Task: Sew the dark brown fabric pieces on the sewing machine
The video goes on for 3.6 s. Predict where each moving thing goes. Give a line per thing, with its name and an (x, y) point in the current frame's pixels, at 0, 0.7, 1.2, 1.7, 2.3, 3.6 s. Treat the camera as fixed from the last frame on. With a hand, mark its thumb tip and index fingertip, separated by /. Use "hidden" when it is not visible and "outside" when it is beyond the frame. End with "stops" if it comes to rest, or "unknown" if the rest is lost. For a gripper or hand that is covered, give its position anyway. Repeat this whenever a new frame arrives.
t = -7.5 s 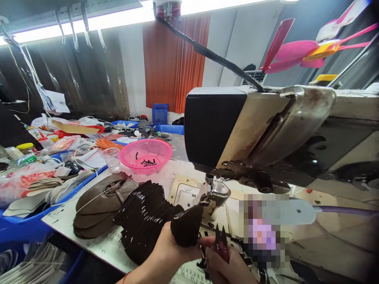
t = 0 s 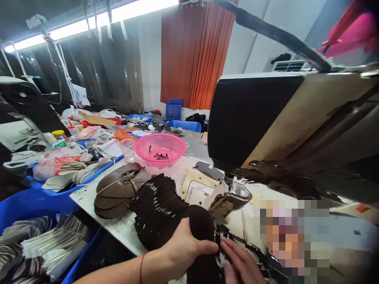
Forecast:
dark brown fabric piece: (201, 241) (197, 256) (198, 248) (200, 245) (201, 246) (201, 257)
red-handled thread snips: hidden hidden hidden (248, 257) (250, 253) (248, 240)
small black loop with metal ring: hidden (217, 253) (218, 254) (219, 249) (220, 245) (224, 246)
left hand: (223, 251)/(214, 231) (218, 252)/(218, 257) (219, 257)/(213, 248) (222, 249)/(216, 240) (219, 243)/(211, 230) (218, 249)/(214, 238)

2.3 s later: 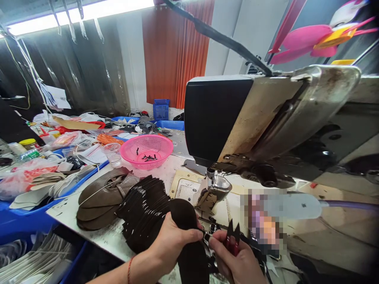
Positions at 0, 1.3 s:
dark brown fabric piece: (189, 241) (191, 251)
red-handled thread snips: (233, 239) (231, 227)
left hand: (206, 234)/(198, 223) (205, 240)/(202, 231)

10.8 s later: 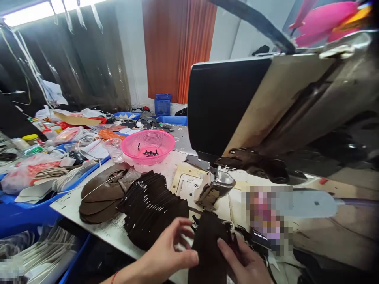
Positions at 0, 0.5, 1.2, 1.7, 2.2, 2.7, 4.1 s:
dark brown fabric piece: hidden (188, 238) (187, 225) (192, 217) (190, 217) (185, 224) (186, 214)
red-handled thread snips: hidden hidden hidden hidden (222, 235) (228, 235) (233, 232)
small black loop with metal ring: hidden hidden (217, 215) (208, 235) (206, 236) (209, 233) (211, 231)
left hand: (201, 264)/(193, 231) (190, 251)/(196, 242) (197, 230)/(195, 221) (210, 244)/(201, 228) (206, 243)/(201, 234) (197, 219)/(197, 224) (206, 230)/(201, 212)

